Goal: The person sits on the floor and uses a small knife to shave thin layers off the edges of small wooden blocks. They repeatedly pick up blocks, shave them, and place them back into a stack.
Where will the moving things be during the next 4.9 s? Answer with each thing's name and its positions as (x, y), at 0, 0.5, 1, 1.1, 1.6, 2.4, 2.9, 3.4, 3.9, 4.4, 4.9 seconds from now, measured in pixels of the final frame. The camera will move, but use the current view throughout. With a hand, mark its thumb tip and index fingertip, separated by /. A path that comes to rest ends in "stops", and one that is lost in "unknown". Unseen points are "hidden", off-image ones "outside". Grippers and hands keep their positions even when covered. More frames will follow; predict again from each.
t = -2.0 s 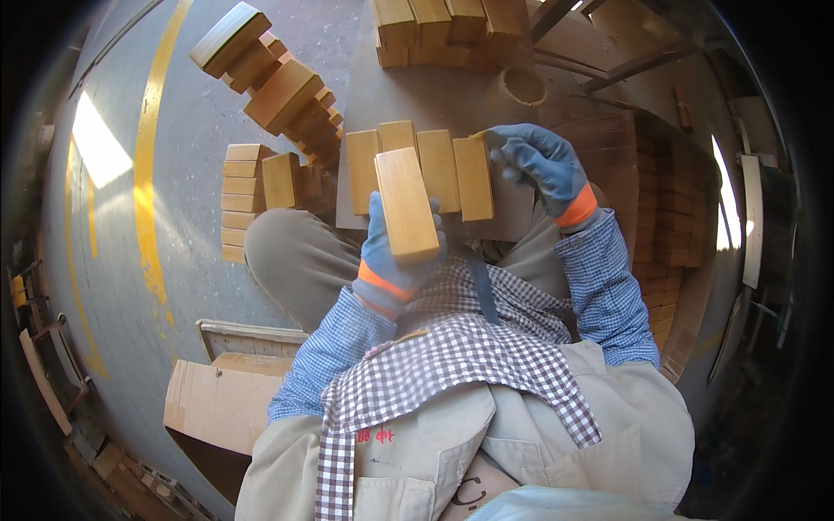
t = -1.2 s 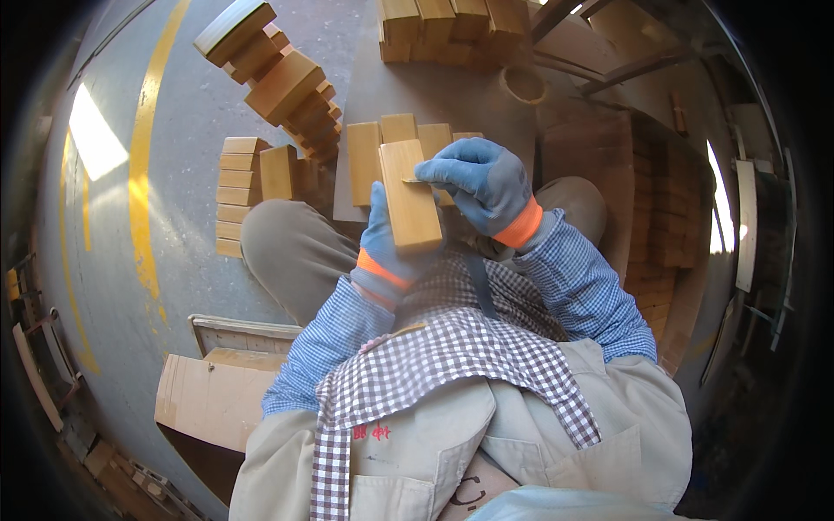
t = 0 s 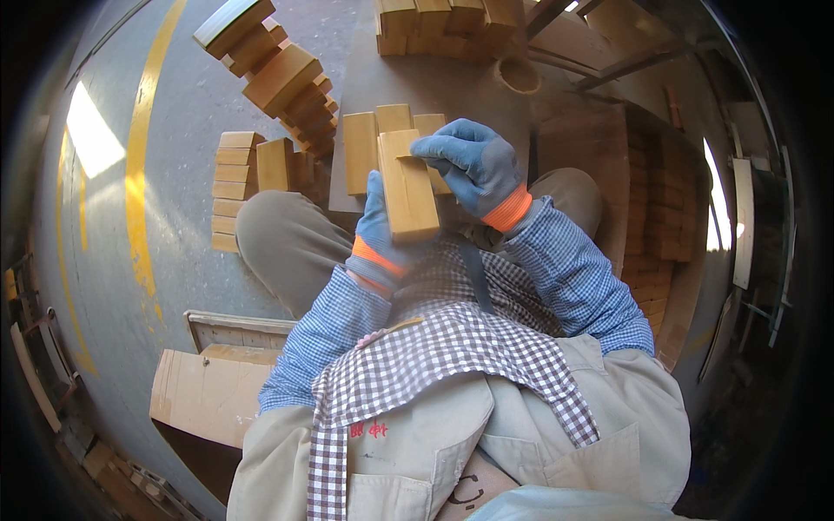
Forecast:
small knife: (409, 156) (413, 200) (420, 154) (414, 151) (450, 163) (462, 206) (453, 214) (455, 215) (453, 215) (449, 213) (442, 205)
small wooden block: (408, 185) (407, 184) (406, 182) (408, 183) (408, 190) (413, 227) (402, 229) (406, 237) (404, 225) stops
left hand: (368, 177)/(414, 168) (368, 174)/(419, 170) (369, 172)/(411, 168) (371, 173)/(411, 169) (373, 182)/(430, 178) (380, 219)/(422, 201) (368, 233)/(402, 202) (411, 255)/(416, 215) (424, 259)/(427, 223) (429, 264)/(391, 202) (431, 259)/(400, 203)
right hand: (441, 159)/(423, 149) (437, 206)/(426, 195) (441, 157)/(429, 145) (431, 154)/(423, 142) (452, 173)/(445, 180) (464, 207)/(447, 209) (456, 218)/(442, 218) (458, 215)/(442, 218) (457, 217)/(440, 218) (452, 216)/(438, 214) (447, 210)/(437, 217)

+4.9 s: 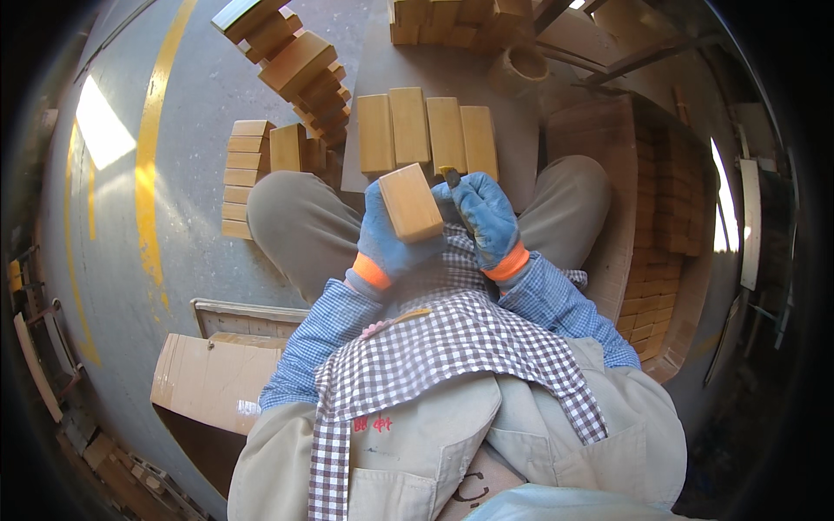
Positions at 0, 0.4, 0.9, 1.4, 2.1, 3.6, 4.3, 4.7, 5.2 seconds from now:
small knife: (455, 184) (441, 164) (414, 174) (417, 168) (418, 167) (412, 100) (421, 103) (459, 91) (515, 110)
small wooden block: (412, 202) (409, 201) (411, 203) (415, 204) (415, 204) (426, 219) (416, 212) (315, 172) (298, 149)
left hand: (443, 238)/(413, 181) (438, 232)/(404, 178) (440, 231)/(403, 175) (441, 232)/(403, 178) (444, 230)/(405, 177) (432, 222)/(413, 185) (411, 209)/(403, 186) (320, 190)/(291, 153) (284, 173)/(284, 128)
right hand: (460, 188)/(450, 195) (459, 177)/(444, 161) (435, 187)/(421, 170) (439, 188)/(425, 173) (439, 192)/(430, 173) (431, 124)/(425, 98) (438, 131)/(431, 100) (480, 114)/(471, 89) (520, 125)/(518, 108)

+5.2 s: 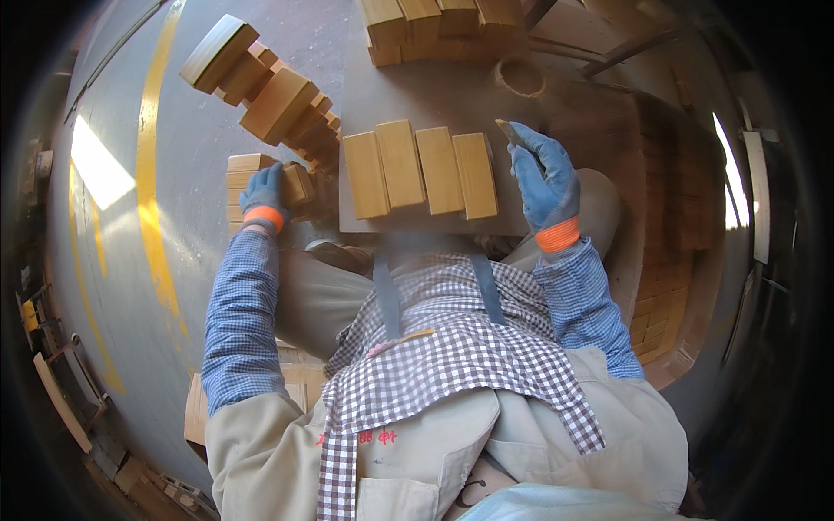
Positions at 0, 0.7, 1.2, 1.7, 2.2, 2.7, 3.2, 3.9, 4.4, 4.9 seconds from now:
small knife: (512, 135) (515, 177) (518, 188) (511, 195) (467, 209) (454, 186) (421, 176) (422, 218) (435, 204) (427, 182)
small wooden block: (294, 185) (282, 199) stops
small wooden block: (366, 175) (366, 175) (363, 166) (355, 227) (426, 269) (431, 246) (433, 245) (433, 242) (435, 244) (440, 247)
left hand: (285, 209)/(278, 164) (367, 161)/(312, 148) (376, 162)/(319, 150) (307, 220)/(334, 197) (389, 221)/(435, 223) (406, 210)/(434, 209) (392, 211)/(438, 208) (391, 211)/(439, 204) (394, 212)/(439, 206) (405, 213)/(443, 214)
right hand: (519, 153)/(515, 133) (521, 184)/(505, 176) (526, 192)/(504, 183) (514, 201)/(491, 196) (469, 221)/(447, 222) (472, 199)/(459, 179) (440, 185)/(426, 173) (452, 222)/(431, 217) (457, 211)/(442, 201) (467, 190)/(434, 177)

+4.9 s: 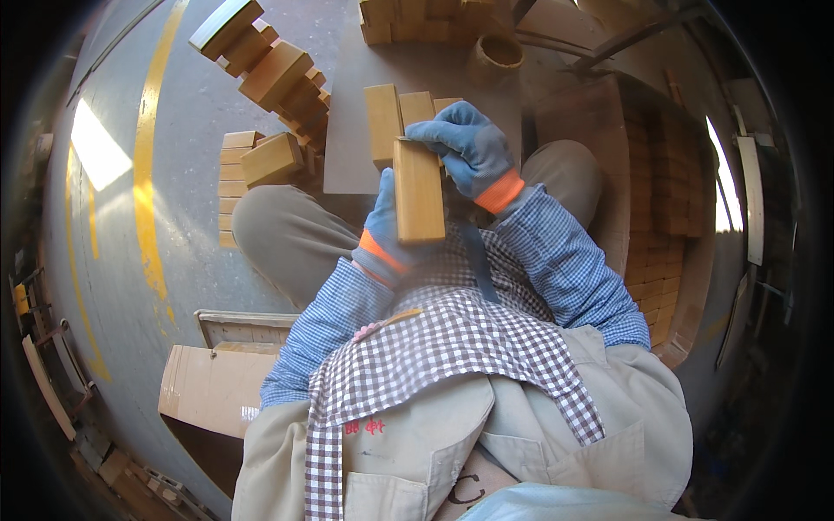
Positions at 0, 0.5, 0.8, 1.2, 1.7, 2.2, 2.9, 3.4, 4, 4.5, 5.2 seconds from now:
small knife: (409, 138) (410, 144) (419, 134) (408, 179) (465, 156) (469, 174) (462, 173) (456, 176) (453, 176) stops
small wooden block: (418, 190) (421, 190) (421, 189) (418, 191) (419, 190) (422, 206) (423, 218) (417, 218) (416, 217) (412, 202) (416, 213)
left hand: (388, 172)/(426, 175) (389, 174)/(428, 177) (388, 173)/(429, 176) (380, 174)/(428, 173) (376, 172)/(434, 169) (413, 209)/(423, 182) (381, 199)/(433, 194) (370, 190)/(429, 181) (370, 188)/(438, 185) (373, 177)/(432, 177) (410, 205)/(441, 190)
right hand: (449, 148)/(416, 132) (438, 157)/(417, 142) (444, 148)/(422, 132) (441, 181)/(413, 175) (472, 165)/(454, 167) (474, 181)/(455, 180) (466, 183)/(449, 181) (461, 184)/(443, 183) (458, 183)/(445, 188) (455, 176)/(445, 180) (455, 180)/(442, 187)

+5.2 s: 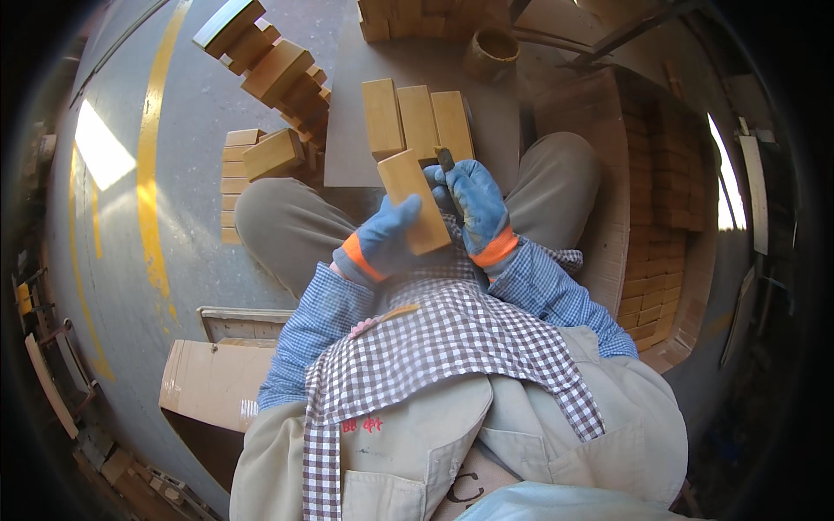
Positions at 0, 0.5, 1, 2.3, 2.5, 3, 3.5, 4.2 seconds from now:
small knife: (447, 164) (455, 173) (444, 164) (428, 199) (430, 207) (431, 184) (429, 214) (427, 210)
small wooden block: (414, 202) (413, 197) (408, 196) (432, 220) stops
left hand: (407, 193)/(439, 180) (445, 233)/(427, 178) (440, 233)/(404, 170) (455, 258)/(431, 190) stops
right hand: (453, 170)/(440, 177) (463, 182)/(443, 183) (454, 173)/(439, 170) (454, 208)/(437, 195) (452, 215)/(438, 203) (451, 193)/(436, 179) (456, 218)/(437, 210) (453, 220)/(433, 208)

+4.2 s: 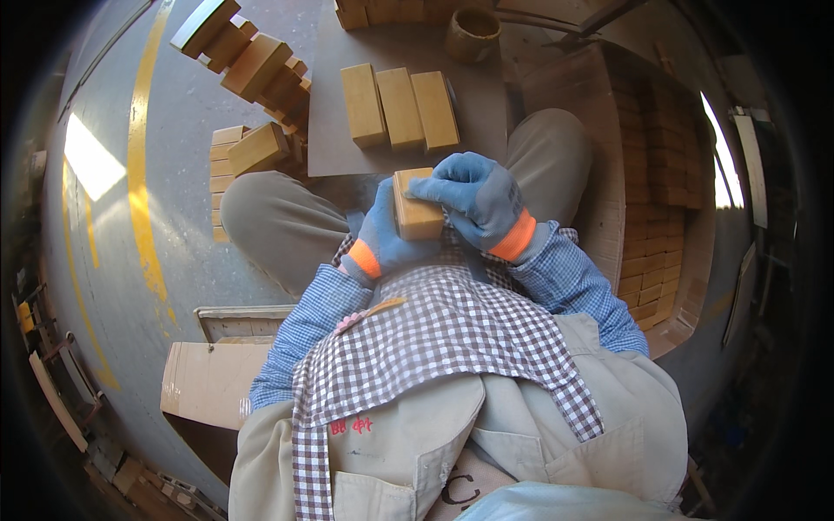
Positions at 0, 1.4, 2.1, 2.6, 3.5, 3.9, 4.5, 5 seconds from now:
small knife: (412, 194) (446, 161) (401, 170) (374, 168) (388, 200) (430, 144) (451, 140) (448, 157)
small wooden block: (417, 204) (411, 211) (382, 214) (385, 217) (335, 204) (250, 154) (247, 145) (247, 145)
small wooden block: (362, 104) (362, 104) (362, 104) (362, 104) (362, 104) (362, 104) (362, 104) (336, 130)
left hand: (441, 244)/(417, 178) (396, 219)/(373, 156) (333, 184)/(390, 178) (342, 184)/(389, 182) (283, 180)/(339, 164) (228, 123)/(228, 135) (360, 107)/(312, 95) (312, 123)/(331, 123)
right hand: (440, 202)/(418, 191) (445, 187)/(437, 184) (420, 182)/(407, 164) (395, 173)/(382, 164) (434, 203)/(396, 195) (450, 153)/(435, 141) (463, 148)/(453, 140) (457, 160)/(446, 158)

